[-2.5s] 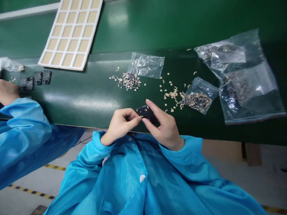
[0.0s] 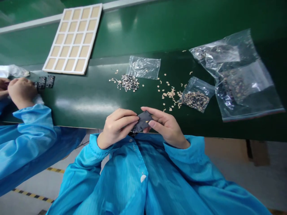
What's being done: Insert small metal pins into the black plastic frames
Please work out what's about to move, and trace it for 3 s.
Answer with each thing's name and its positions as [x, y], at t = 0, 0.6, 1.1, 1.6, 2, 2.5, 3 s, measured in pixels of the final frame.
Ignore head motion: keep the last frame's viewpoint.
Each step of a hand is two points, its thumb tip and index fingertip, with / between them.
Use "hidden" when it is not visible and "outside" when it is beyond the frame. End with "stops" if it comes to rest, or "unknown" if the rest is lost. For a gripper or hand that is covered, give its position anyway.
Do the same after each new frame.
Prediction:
black plastic frame: [142, 122] [146, 127] [146, 127] [144, 127] [142, 125] [146, 127] [149, 129]
left hand: [135, 121]/[139, 120] [138, 131]/[143, 127] [138, 135]/[141, 130] [135, 137]/[139, 132] [138, 137]/[140, 132] [142, 146]/[139, 132] [138, 136]/[142, 135]
right hand: [146, 121]/[138, 108] [151, 131]/[140, 116] [148, 132]/[137, 118] [145, 131]/[136, 118] [143, 131]/[135, 118] [148, 132]/[138, 117] [148, 136]/[139, 119]

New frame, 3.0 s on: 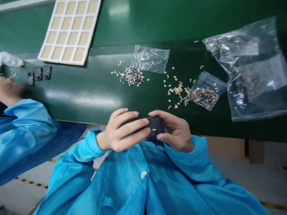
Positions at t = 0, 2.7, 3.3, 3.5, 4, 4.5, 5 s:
black plastic frame: [155, 127] [79, 93] stops
left hand: [143, 134]/[147, 133] [123, 110]/[118, 114] [121, 108]/[118, 115] [120, 109]/[118, 116] [114, 78]/[113, 74] [118, 72]/[118, 75] [120, 78]/[120, 77]

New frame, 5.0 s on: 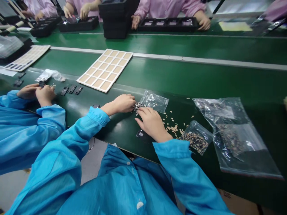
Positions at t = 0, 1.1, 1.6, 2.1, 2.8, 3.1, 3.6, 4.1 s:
small metal pin: hidden hidden [142, 140] [145, 148] [145, 145] [146, 144] [171, 150] [160, 148]
left hand: [132, 108]/[131, 106] [128, 110]/[127, 110] [141, 145]/[141, 143] [142, 152]/[144, 150] [143, 150]/[144, 147] [142, 149]/[146, 146] [170, 126]/[168, 127] [158, 149]/[157, 149]
right hand: [137, 119]/[136, 113] [141, 111]/[140, 104] [145, 141]/[142, 142] [148, 149]/[143, 149] [147, 145]/[142, 148] [148, 147]/[142, 149] [173, 154]/[167, 154] [164, 150]/[159, 151]

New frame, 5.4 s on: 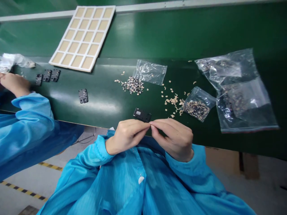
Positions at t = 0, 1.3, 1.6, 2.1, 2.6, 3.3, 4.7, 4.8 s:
black plastic frame: [142, 115] [145, 116] [154, 116] [154, 120] [152, 119] [152, 118] [150, 122] [150, 122]
small metal pin: [150, 124] [133, 120] [139, 121] [145, 126] [147, 123] [148, 123] hidden hidden
left hand: [148, 128]/[152, 128] [134, 119]/[134, 118] [139, 122]/[142, 122] [145, 126]/[144, 127] [148, 124]/[146, 125] [149, 124]/[145, 127] [150, 124]/[145, 127] [153, 127]/[145, 129]
right hand: [153, 123]/[149, 126] [147, 118]/[145, 114] [155, 115]/[153, 103] [154, 116]/[150, 109] [153, 117]/[150, 110] [153, 116]/[150, 110] [151, 119]/[150, 112] [150, 119]/[150, 112]

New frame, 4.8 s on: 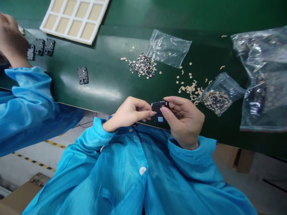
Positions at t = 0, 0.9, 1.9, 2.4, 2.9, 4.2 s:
black plastic frame: [160, 111] [174, 118] [166, 118] [164, 119] [164, 127] [165, 130]
left hand: [163, 116]/[152, 118] [169, 121]/[160, 123] [156, 119]/[156, 121] [155, 120]/[156, 118] [151, 121]/[157, 121] [152, 141]/[158, 145]
right hand: [160, 108]/[161, 99] [162, 117]/[161, 117] [159, 122]/[155, 119] [156, 121]/[153, 122] [170, 134]/[152, 110] [169, 147]/[151, 124]

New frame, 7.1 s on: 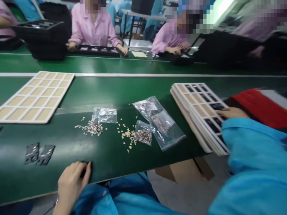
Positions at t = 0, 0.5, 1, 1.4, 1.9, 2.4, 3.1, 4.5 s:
black plastic frame: hidden [150, 141] [106, 153] [106, 154] [107, 153] [101, 158] stops
left hand: [89, 163]/[86, 170] [87, 156]/[84, 158] [77, 128]/[78, 128] [77, 126]/[78, 125] [67, 129]/[70, 128] [100, 163]/[104, 166] [96, 184]/[101, 179] [100, 181]/[101, 176]

